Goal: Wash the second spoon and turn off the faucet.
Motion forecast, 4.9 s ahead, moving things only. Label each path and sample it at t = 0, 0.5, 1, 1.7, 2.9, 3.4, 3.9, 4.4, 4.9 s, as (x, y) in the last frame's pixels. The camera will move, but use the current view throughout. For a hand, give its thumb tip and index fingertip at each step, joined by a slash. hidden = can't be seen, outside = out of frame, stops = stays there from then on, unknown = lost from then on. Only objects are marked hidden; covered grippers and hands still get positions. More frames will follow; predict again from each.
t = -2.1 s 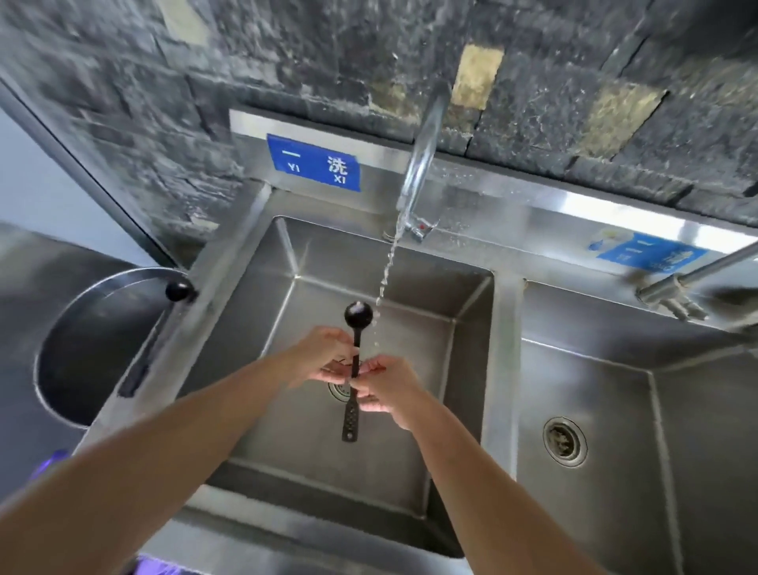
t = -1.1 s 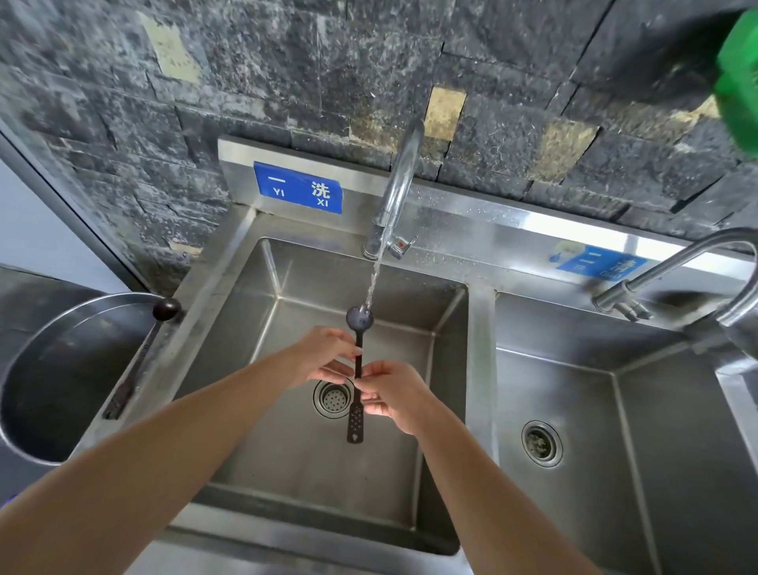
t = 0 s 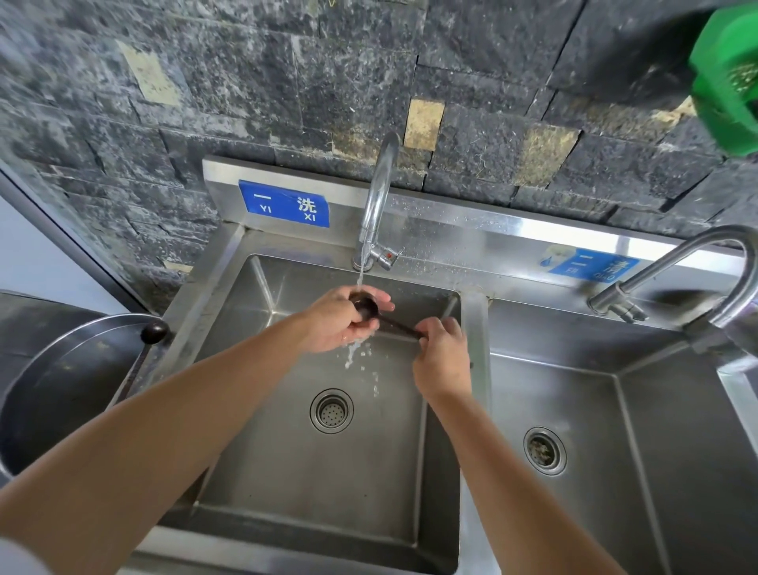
dark brown long-handled spoon: (403, 328) (378, 346) (377, 332) (396, 325) (403, 249) (420, 262) (373, 287) (354, 295) (327, 308)
left hand: (363, 322)/(386, 305) (365, 292)/(375, 295) (370, 271)/(382, 277) (367, 282)/(381, 282) (362, 297)/(372, 304) (373, 275)/(384, 281) (321, 295)/(331, 306) (304, 301)/(309, 315) (278, 321)/(284, 333)
right hand: (434, 347)/(419, 329) (382, 353)/(366, 354) (382, 341)/(365, 349) (402, 330)/(386, 343) (389, 250)/(383, 271) (411, 259)/(397, 263) (376, 280)/(369, 285) (338, 295)/(341, 301) (361, 290)/(361, 295)

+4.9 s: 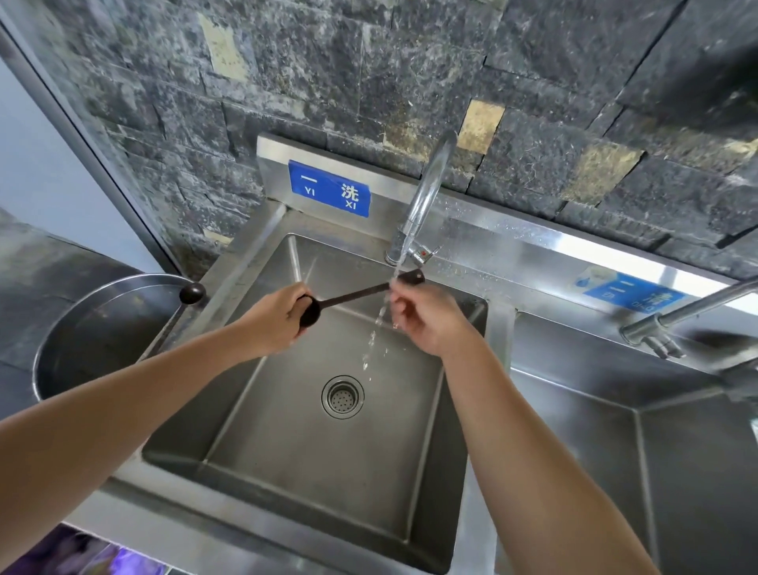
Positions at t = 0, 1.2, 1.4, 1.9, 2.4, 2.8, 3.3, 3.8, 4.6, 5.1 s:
dark brown long-handled spoon: (360, 294) (444, 304) (435, 316) (441, 321) (441, 335) (445, 328) (436, 333) (429, 346) (441, 333) (424, 344)
left hand: (312, 299)/(315, 312) (394, 251)/(410, 262) (397, 245)/(401, 251) (402, 252)/(407, 253) (410, 256)/(413, 253) (405, 257)/(419, 248) (404, 258)/(414, 252) (408, 257)/(414, 253) (407, 260)/(411, 258) (405, 263)/(411, 261)
right hand: (395, 282)/(394, 287) (497, 334)/(489, 343) (471, 352)/(464, 371) (467, 343)/(484, 372) (456, 358)/(474, 392) (465, 361)/(473, 401) (445, 366)/(444, 405) (431, 366)/(445, 402) (451, 386)/(457, 415) (428, 383)/(435, 415)

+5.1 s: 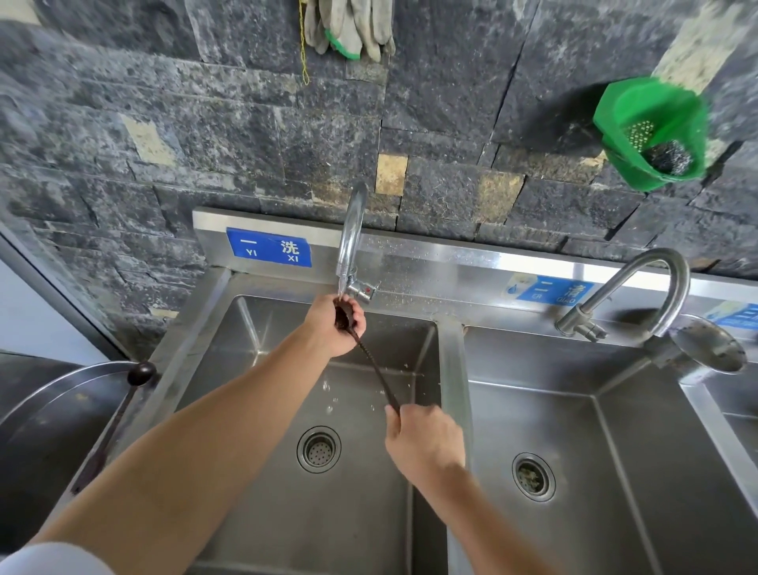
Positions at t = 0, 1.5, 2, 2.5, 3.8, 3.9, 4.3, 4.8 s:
dark brown long-handled spoon: (377, 371) (351, 380) (354, 362) (366, 365) (141, 392) (161, 413) (154, 442) (174, 479)
left hand: (347, 301)/(350, 298) (329, 304)/(338, 306) (373, 279)/(361, 311) (375, 257)/(376, 307) (93, 306)/(112, 317) (74, 332)/(88, 338) (89, 430)/(73, 437) (81, 455)/(87, 448)
right hand: (386, 407)/(400, 437) (349, 266)/(358, 284) (362, 338)/(350, 368) (364, 383)/(357, 406) (119, 411)/(123, 401) (153, 424)/(149, 424) (136, 443)/(141, 447) (156, 479)/(170, 476)

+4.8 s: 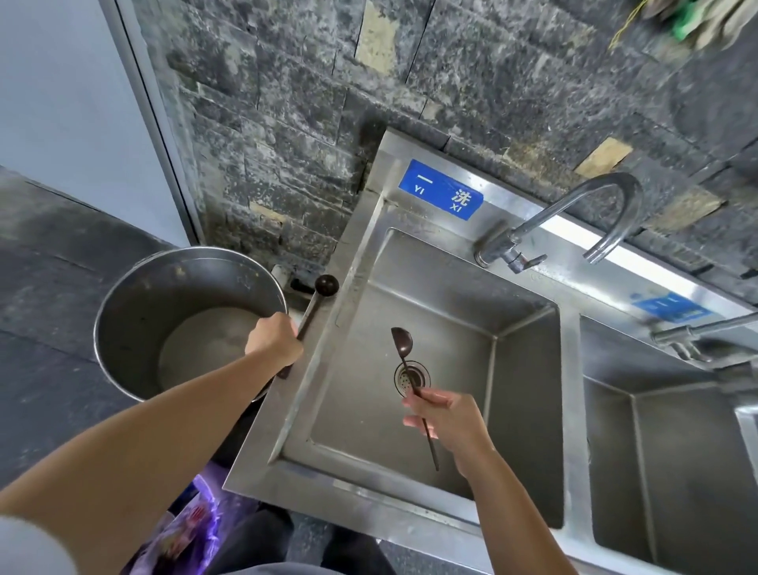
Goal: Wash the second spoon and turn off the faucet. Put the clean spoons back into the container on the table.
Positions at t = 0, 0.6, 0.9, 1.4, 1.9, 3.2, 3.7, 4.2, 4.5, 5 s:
dark brown long-handled spoon: (418, 397) (421, 420) (456, 450) (476, 564) outside hidden hidden hidden hidden hidden
dark brown long-handled spoon: (304, 325) (377, 419) (419, 469) outside hidden hidden hidden hidden hidden hidden
left hand: (295, 349)/(295, 343) (376, 438)/(369, 428) (408, 477)/(403, 456) outside outside unknown
right hand: (406, 394)/(407, 392) (412, 423)/(406, 419) (448, 455)/(437, 449) (469, 572)/(456, 570) outside unknown

